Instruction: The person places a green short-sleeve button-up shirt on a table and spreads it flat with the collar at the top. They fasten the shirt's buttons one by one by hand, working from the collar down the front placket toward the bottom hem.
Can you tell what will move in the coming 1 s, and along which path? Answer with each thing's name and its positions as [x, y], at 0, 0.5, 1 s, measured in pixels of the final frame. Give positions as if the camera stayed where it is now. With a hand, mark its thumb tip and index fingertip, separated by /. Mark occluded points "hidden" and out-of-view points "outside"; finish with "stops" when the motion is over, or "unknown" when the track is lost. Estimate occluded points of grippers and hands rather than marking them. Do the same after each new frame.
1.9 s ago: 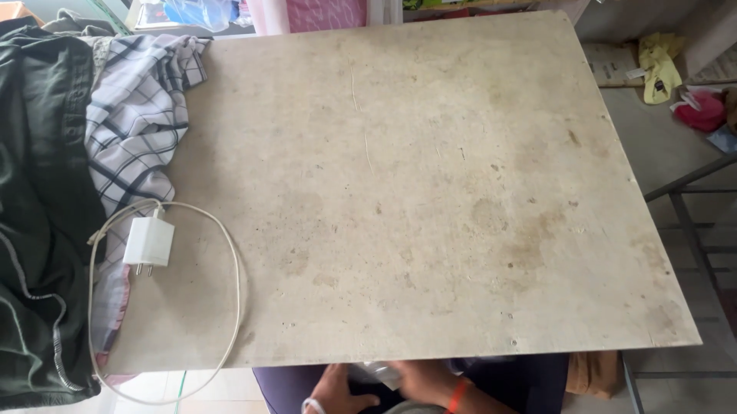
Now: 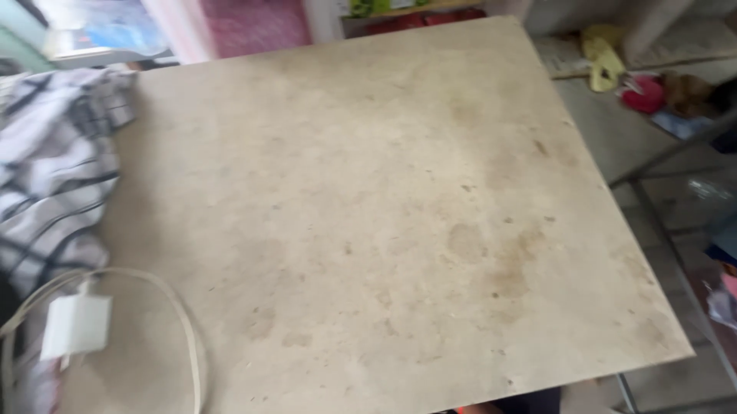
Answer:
dark green button-up shirt: [7, 308] [7, 308] outside

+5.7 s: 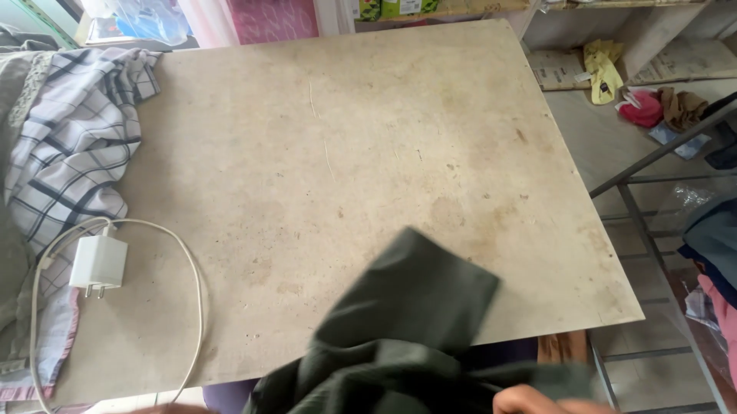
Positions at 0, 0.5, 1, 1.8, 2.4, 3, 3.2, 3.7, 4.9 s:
dark green button-up shirt: [397, 351] [392, 302] [383, 221] [369, 242] [368, 232] [364, 222] [367, 233] [365, 230] [377, 226]

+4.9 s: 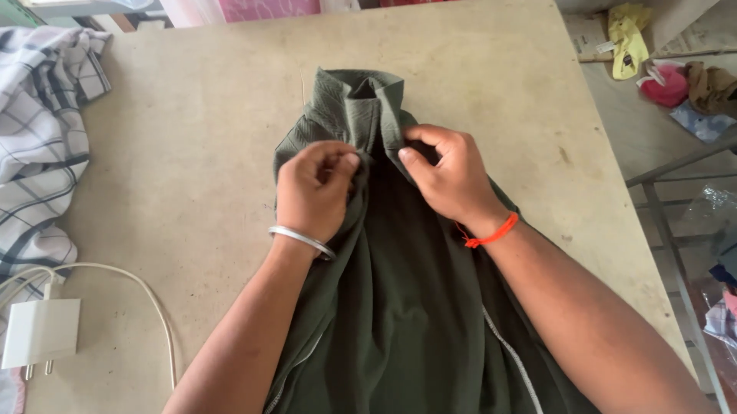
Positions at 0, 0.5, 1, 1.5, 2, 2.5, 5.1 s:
dark green button-up shirt: [397, 287] [390, 271] [393, 273] [398, 274] [405, 273] [395, 270] [406, 298]
left hand: [353, 157]/[354, 152] [360, 184]/[362, 156] [345, 205]/[349, 180] [324, 158]/[338, 128] [382, 155]/[375, 153] [345, 117]/[351, 122] outside/[302, 390]
right hand: [402, 150]/[400, 139] [393, 146]/[399, 150] [407, 137]/[411, 147] [409, 133]/[406, 129] [402, 164]/[388, 138] [393, 168]/[389, 155] outside

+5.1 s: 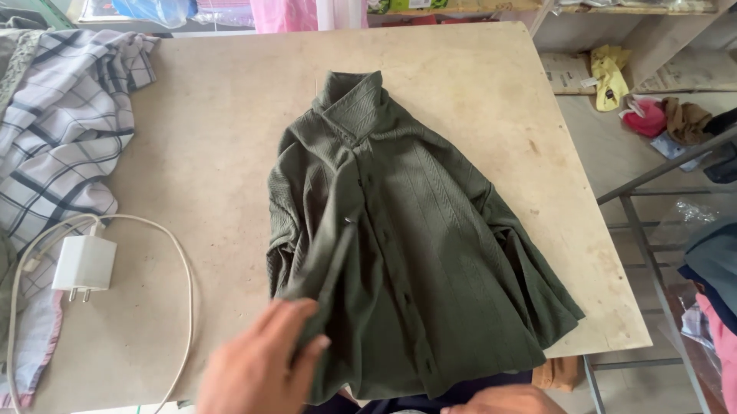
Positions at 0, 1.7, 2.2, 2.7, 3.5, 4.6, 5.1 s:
dark green button-up shirt: [397, 253] [376, 228] [381, 225] [393, 236] [389, 244] [389, 210] [383, 199]
right hand: [482, 406]/[476, 404] [366, 162]/[373, 103] [384, 172]/[388, 130] [465, 173]/[481, 155] [484, 154]/[489, 113] [393, 93]/[395, 65] [378, 128]/[402, 128]

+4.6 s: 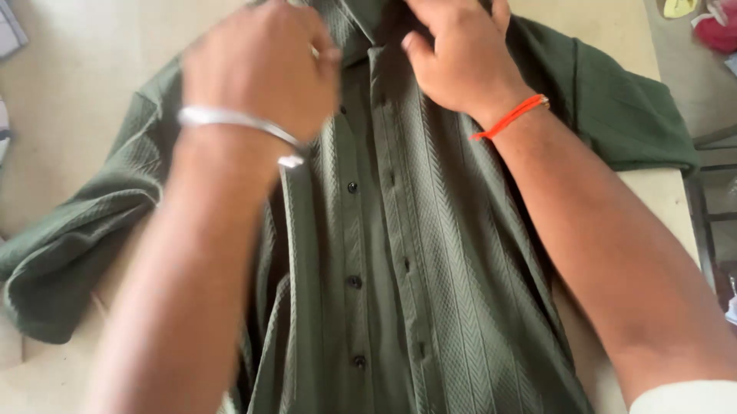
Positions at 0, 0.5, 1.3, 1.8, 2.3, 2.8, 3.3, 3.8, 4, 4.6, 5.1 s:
dark green button-up shirt: [391, 224] [383, 213] [387, 209] [382, 210] [383, 211] [379, 207] [375, 206] [380, 205] stops
left hand: [324, 73]/[306, 63] [344, 95]/[331, 75] [345, 90]/[352, 80] [361, 102]/[356, 81] [342, 88]/[354, 62] [349, 94]/[354, 74] [358, 93]/[353, 78] [350, 86]/[357, 78] [351, 86]/[359, 78] [357, 91]/[364, 76] [363, 91]/[367, 79]
right hand: [397, 48]/outside [375, 106]/[410, 104] [391, 97]/[417, 98] [392, 94]/[405, 105] [383, 84]/[389, 95] [361, 121]/[403, 102] [367, 100]/[391, 87] [371, 100]/[391, 88] [366, 104]/[391, 87] [382, 91]/[390, 89] [387, 80]/[384, 81]

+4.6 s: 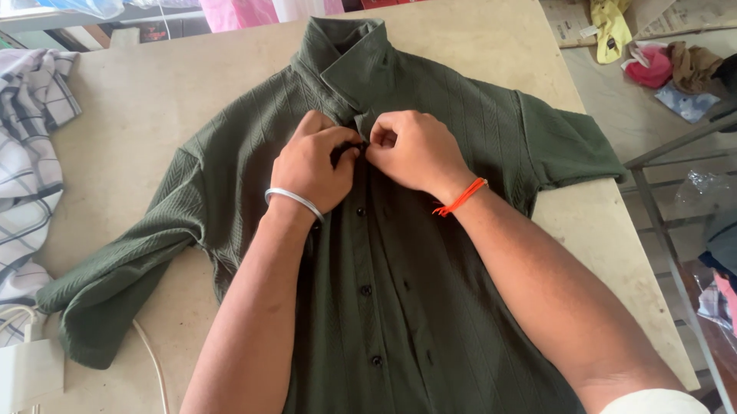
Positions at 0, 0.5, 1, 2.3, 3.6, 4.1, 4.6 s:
right hand: [373, 150]/[380, 147] [376, 140]/[374, 142] [365, 145]/[370, 146] [372, 150]/[370, 140] [365, 163]/[387, 157] [378, 151]/[373, 153] [377, 151]/[373, 150]

